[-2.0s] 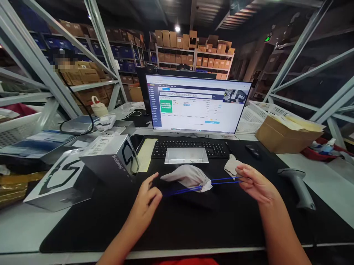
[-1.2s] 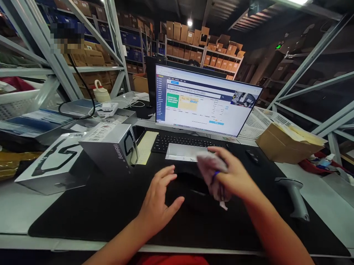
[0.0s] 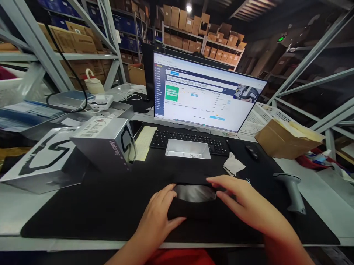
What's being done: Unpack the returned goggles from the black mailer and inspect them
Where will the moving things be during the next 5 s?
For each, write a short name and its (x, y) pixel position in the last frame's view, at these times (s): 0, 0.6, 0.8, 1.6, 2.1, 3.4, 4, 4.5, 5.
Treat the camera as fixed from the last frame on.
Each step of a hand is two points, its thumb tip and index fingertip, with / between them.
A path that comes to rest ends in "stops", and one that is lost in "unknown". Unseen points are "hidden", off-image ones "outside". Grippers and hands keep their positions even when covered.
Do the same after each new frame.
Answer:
black zippered goggles case: (194, 204) (204, 200) (196, 192) (195, 196) (172, 176) (206, 192) (219, 169) (244, 166) (198, 179)
silver inner box tray: (188, 149) (188, 149) (188, 149) (188, 149) (188, 149) (188, 149) (188, 149) (186, 176) (193, 182)
left hand: (177, 214)/(177, 197) (186, 207)/(200, 177) (179, 200)/(189, 176) (175, 205)/(195, 183) (170, 193)/(150, 163) (174, 207)/(198, 171) (184, 166)/(183, 147) (172, 191)/(175, 195) (176, 199)/(178, 188)
right hand: (217, 192)/(205, 182) (223, 220)/(217, 205) (228, 210)/(225, 193) (213, 199)/(220, 204) (190, 175)/(186, 184) (215, 154)/(213, 164) (235, 165)/(236, 142) (267, 153)/(257, 144) (213, 169)/(216, 166)

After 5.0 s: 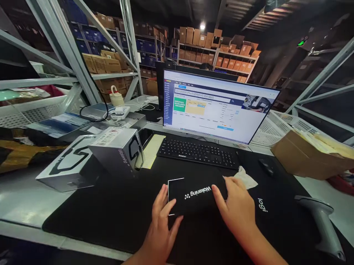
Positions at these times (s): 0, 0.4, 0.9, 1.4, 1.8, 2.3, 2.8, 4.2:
black zippered goggles case: (198, 194) (193, 189) (192, 190) (216, 184) (211, 201) (200, 205) (213, 210) hidden
silver inner box tray: (195, 197) (193, 191) (191, 193) (206, 190) (208, 206) (200, 210) (214, 214) hidden
silver goggles box sleeve: (117, 151) (117, 151) (117, 148) (152, 161) (164, 173) (166, 185) (172, 178) (161, 220)
grey barcode scanner: (321, 222) (321, 222) (321, 222) (321, 222) (321, 222) (321, 222) (321, 222) (309, 218)
left hand: (175, 214)/(177, 203) (171, 204)/(179, 193) (128, 151)/(99, 135) (130, 153)/(135, 156) (141, 163)/(139, 166) (148, 178)/(144, 180) (157, 171)/(160, 168) (166, 211)/(194, 186)
right hand: (215, 186)/(220, 181) (211, 187)/(216, 185) (206, 214)/(212, 206) (212, 208)/(231, 212) (218, 232)/(229, 232) (202, 232)/(215, 229) (207, 259)/(241, 200) (290, 207)/(280, 204)

